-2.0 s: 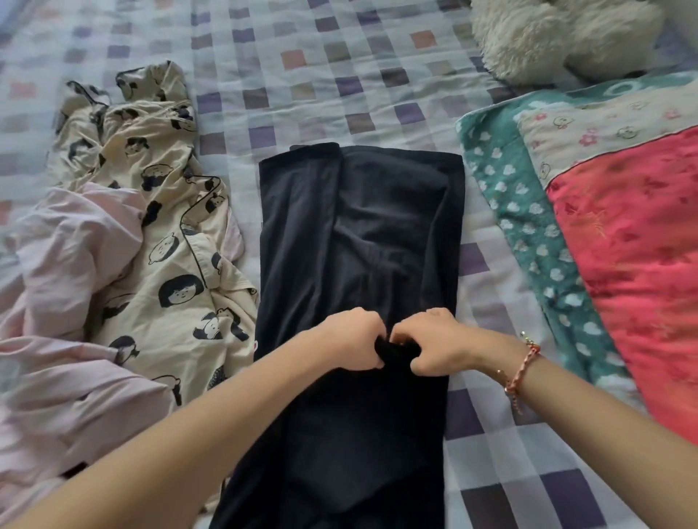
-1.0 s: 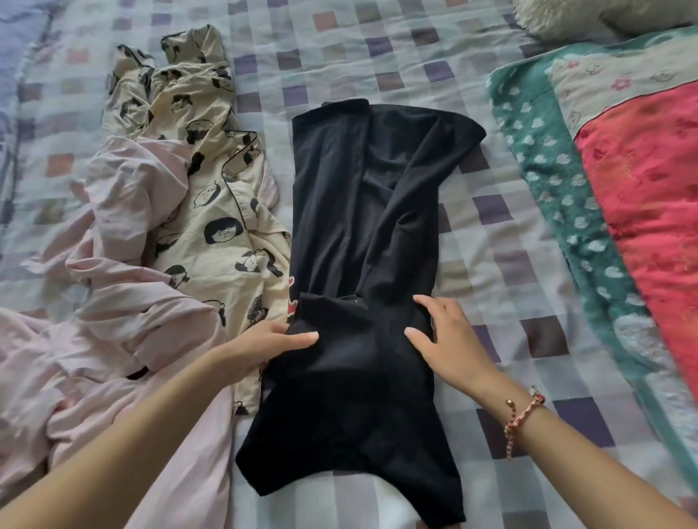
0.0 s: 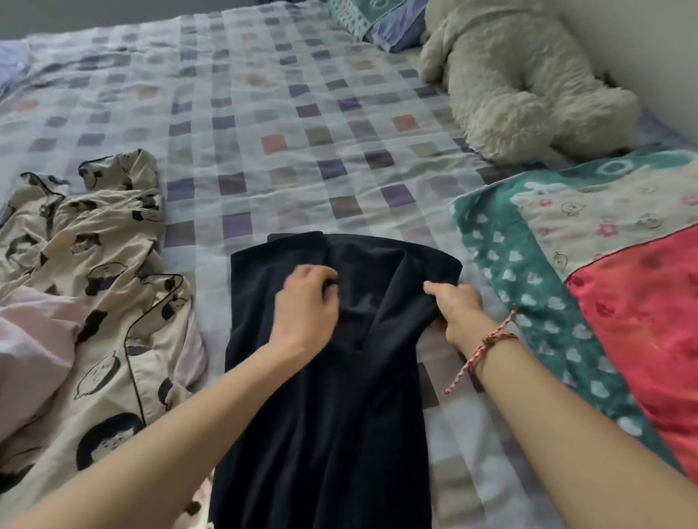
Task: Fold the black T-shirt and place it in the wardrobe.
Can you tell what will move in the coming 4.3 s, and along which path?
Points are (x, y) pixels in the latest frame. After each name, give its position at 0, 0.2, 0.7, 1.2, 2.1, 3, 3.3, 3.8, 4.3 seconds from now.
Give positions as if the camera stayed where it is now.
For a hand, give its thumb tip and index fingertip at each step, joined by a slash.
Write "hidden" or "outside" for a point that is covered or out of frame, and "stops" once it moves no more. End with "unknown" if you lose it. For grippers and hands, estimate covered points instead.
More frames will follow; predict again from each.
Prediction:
black T-shirt with red lettering: (330, 398) (344, 379) (330, 361) (331, 376) (331, 449) outside outside outside outside
left hand: (326, 279)/(328, 267) (290, 252)/(290, 236) (293, 248)/(282, 233) (290, 258)/(281, 237) (248, 314)/(243, 337) (168, 523)/(163, 514) (193, 468)/(209, 455) (258, 441)/(234, 468) outside
right hand: (426, 280)/(433, 280) (449, 219)/(453, 205) (381, 256)/(391, 231) (371, 261)/(380, 243) (379, 329)/(396, 355) (462, 502)/(446, 476) (464, 476)/(434, 452) (387, 526)/(399, 480) outside

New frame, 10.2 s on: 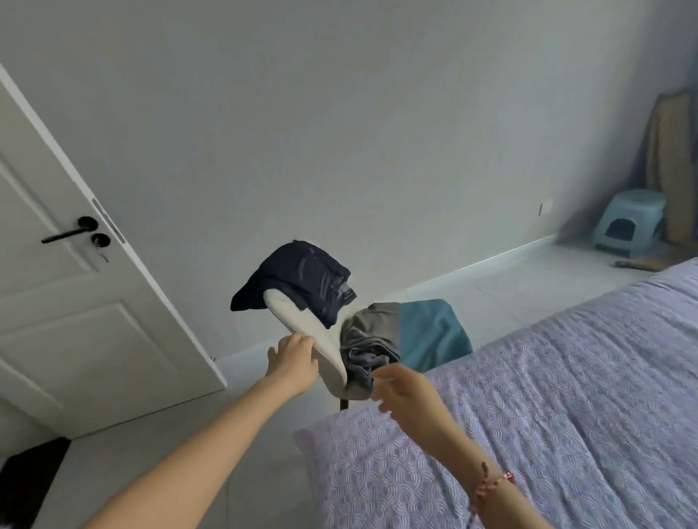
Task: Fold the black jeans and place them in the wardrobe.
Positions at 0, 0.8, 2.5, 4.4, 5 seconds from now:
black jeans: (300, 278) (301, 270) hidden hidden outside
left hand: (312, 358)/(313, 341) (317, 260)/(314, 265) (577, 169)/(532, 229) (633, 310)/(634, 322) (586, 45)/(605, 83)
right hand: (384, 392)/(373, 401) (377, 346)/(371, 343) unknown

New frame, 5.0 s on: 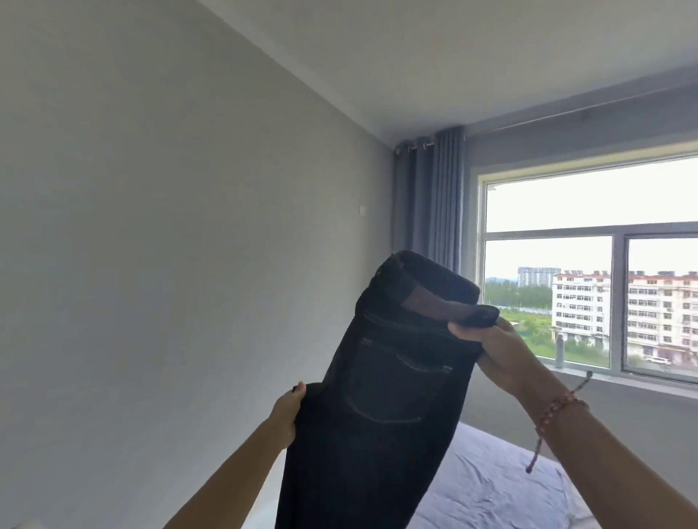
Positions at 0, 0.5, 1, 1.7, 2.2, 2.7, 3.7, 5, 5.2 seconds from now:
black jeans: (376, 414) (365, 466) outside outside outside outside outside outside outside
left hand: (299, 384)/(312, 398) (282, 389)/(291, 398) outside unknown

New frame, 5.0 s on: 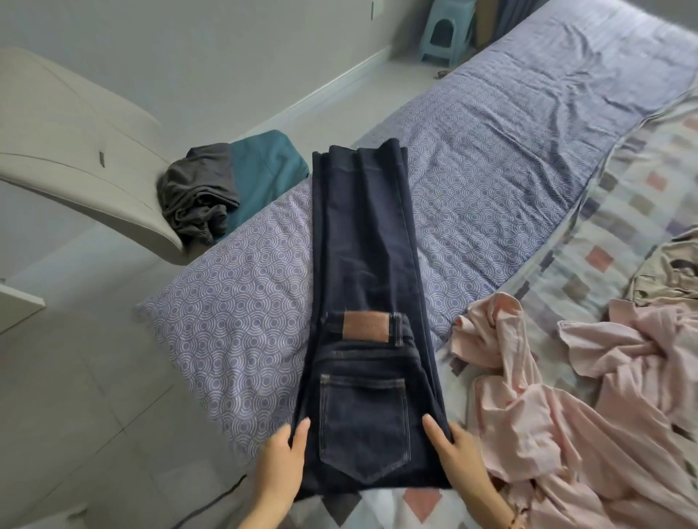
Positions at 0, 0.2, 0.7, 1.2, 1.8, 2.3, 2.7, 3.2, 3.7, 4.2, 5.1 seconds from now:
black jeans: (368, 322) (372, 367) (370, 302) (367, 247) (368, 218) (361, 245) (360, 245) (367, 258) (361, 254) (366, 315) (364, 323)
left hand: (305, 414)/(295, 448) (308, 495)/(301, 504) (332, 260)/(330, 258) (339, 177)/(339, 165) (326, 167)/(329, 167) (313, 174)/(308, 181) (321, 187)/(307, 198) (329, 188)/(322, 199) (351, 265)/(348, 252) (351, 414)/(364, 408) (332, 359)/(331, 366)
right hand: (422, 415)/(419, 428) (437, 506)/(446, 513) (409, 275)/(406, 274) (378, 182)/(386, 164) (421, 161)/(422, 156) (399, 169)/(410, 172) (396, 200)/(406, 218) (394, 187)/(407, 200) (363, 258)/(370, 242) (394, 391)/(388, 389) (374, 362)/(363, 346)

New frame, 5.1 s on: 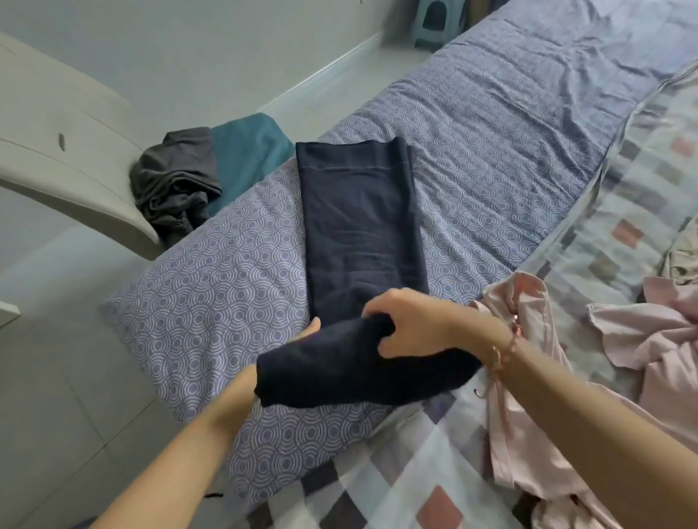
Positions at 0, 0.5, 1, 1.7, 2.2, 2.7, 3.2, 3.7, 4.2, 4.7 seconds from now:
black jeans: (362, 300) (357, 242) (362, 252) (359, 292) (358, 279) (359, 286) (363, 270) (362, 271) (361, 261) (363, 257)
left hand: (327, 344)/(327, 353) (338, 286)/(330, 292) (339, 302)/(328, 307) (353, 290)/(350, 265) (348, 260)/(321, 234) (347, 399)/(346, 333) (306, 331)/(328, 292) (321, 272)/(325, 282) (313, 253)/(302, 285) (314, 249)/(302, 277)
right hand: (375, 341)/(362, 323) (386, 267)/(397, 280) (392, 278)/(407, 288) (359, 288)/(366, 266) (367, 260)/(378, 240) (392, 371)/(376, 338) (403, 311)/(390, 309) (396, 291)/(420, 279) (401, 244)/(416, 251) (391, 325)/(376, 275)

